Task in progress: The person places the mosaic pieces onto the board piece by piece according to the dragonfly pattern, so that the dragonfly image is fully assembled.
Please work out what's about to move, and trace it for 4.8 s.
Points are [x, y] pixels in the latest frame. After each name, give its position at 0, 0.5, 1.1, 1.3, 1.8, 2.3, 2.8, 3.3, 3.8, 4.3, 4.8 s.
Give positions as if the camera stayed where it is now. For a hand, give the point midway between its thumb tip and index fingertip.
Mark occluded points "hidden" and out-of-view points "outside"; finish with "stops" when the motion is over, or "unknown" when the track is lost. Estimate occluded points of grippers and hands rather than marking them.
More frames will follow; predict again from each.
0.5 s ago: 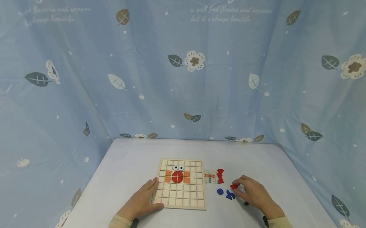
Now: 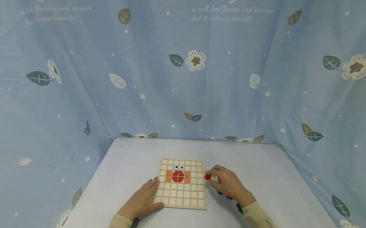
red quarter-circle mosaic piece: [208, 177] [185, 170] [167, 170] [165, 170] stops
right hand: [206, 180] [184, 173] [165, 173] [162, 173] [161, 174] [161, 175] [161, 174] [160, 172] [177, 168] [211, 174] [222, 183]

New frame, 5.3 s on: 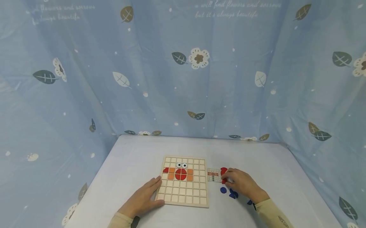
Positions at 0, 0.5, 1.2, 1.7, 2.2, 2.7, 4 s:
red quarter-circle mosaic piece: [224, 181] [225, 181] [225, 180] [212, 174] [195, 171] [176, 170] [164, 176]
right hand: [224, 184] [225, 185] [225, 184] [212, 178] [194, 174] [174, 173] [163, 179]

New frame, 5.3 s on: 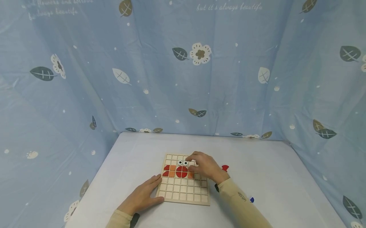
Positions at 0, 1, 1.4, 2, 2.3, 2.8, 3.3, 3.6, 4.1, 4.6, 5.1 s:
red quarter-circle mosaic piece: [225, 167] [225, 167] [226, 167] [227, 166] [221, 164] [207, 165] [199, 169] stops
right hand: [186, 166] [224, 169] [225, 171] [226, 169] [219, 166] [205, 168] [197, 171] [195, 172] [195, 172] [196, 171] [212, 163]

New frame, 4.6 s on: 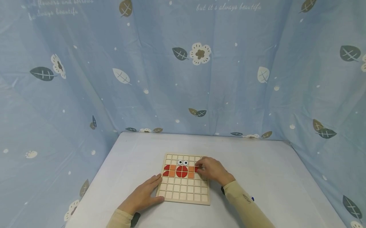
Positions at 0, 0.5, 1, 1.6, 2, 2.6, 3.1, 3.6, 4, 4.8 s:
red quarter-circle mosaic piece: [225, 171] [225, 171] [225, 171] [228, 172] [231, 174] [231, 173] [218, 169] [203, 172] [198, 173] [197, 174]
right hand: [196, 170] [212, 163] [222, 171] [228, 176] [230, 177] [229, 176] [216, 173] [200, 175] [195, 177] [196, 178]

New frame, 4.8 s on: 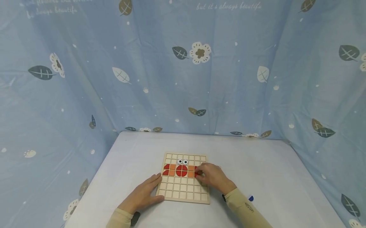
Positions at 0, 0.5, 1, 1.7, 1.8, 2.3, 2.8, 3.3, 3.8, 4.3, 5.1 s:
blue semicircle mosaic piece: [223, 187] [223, 187] [223, 187] [221, 186] [221, 186] [221, 186] [209, 180] [194, 175] [180, 179] stops
right hand: [195, 177] [209, 172] [221, 185] [219, 190] [219, 190] [218, 190] [208, 183] [192, 178] [178, 182] [176, 184] [176, 184]

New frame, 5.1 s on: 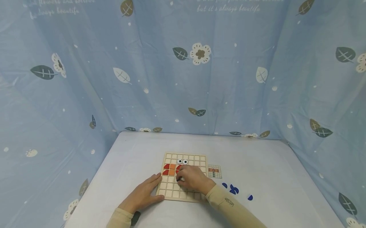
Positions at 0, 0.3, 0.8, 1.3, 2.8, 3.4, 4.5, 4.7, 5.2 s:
blue semicircle mosaic piece: [225, 185] [225, 185] [225, 185] hidden [224, 184] [222, 182] [193, 177] [188, 177] [183, 179]
right hand: [176, 183] [176, 183] [178, 183] [194, 181] [223, 189] [220, 186] [190, 180] [184, 181] [180, 183]

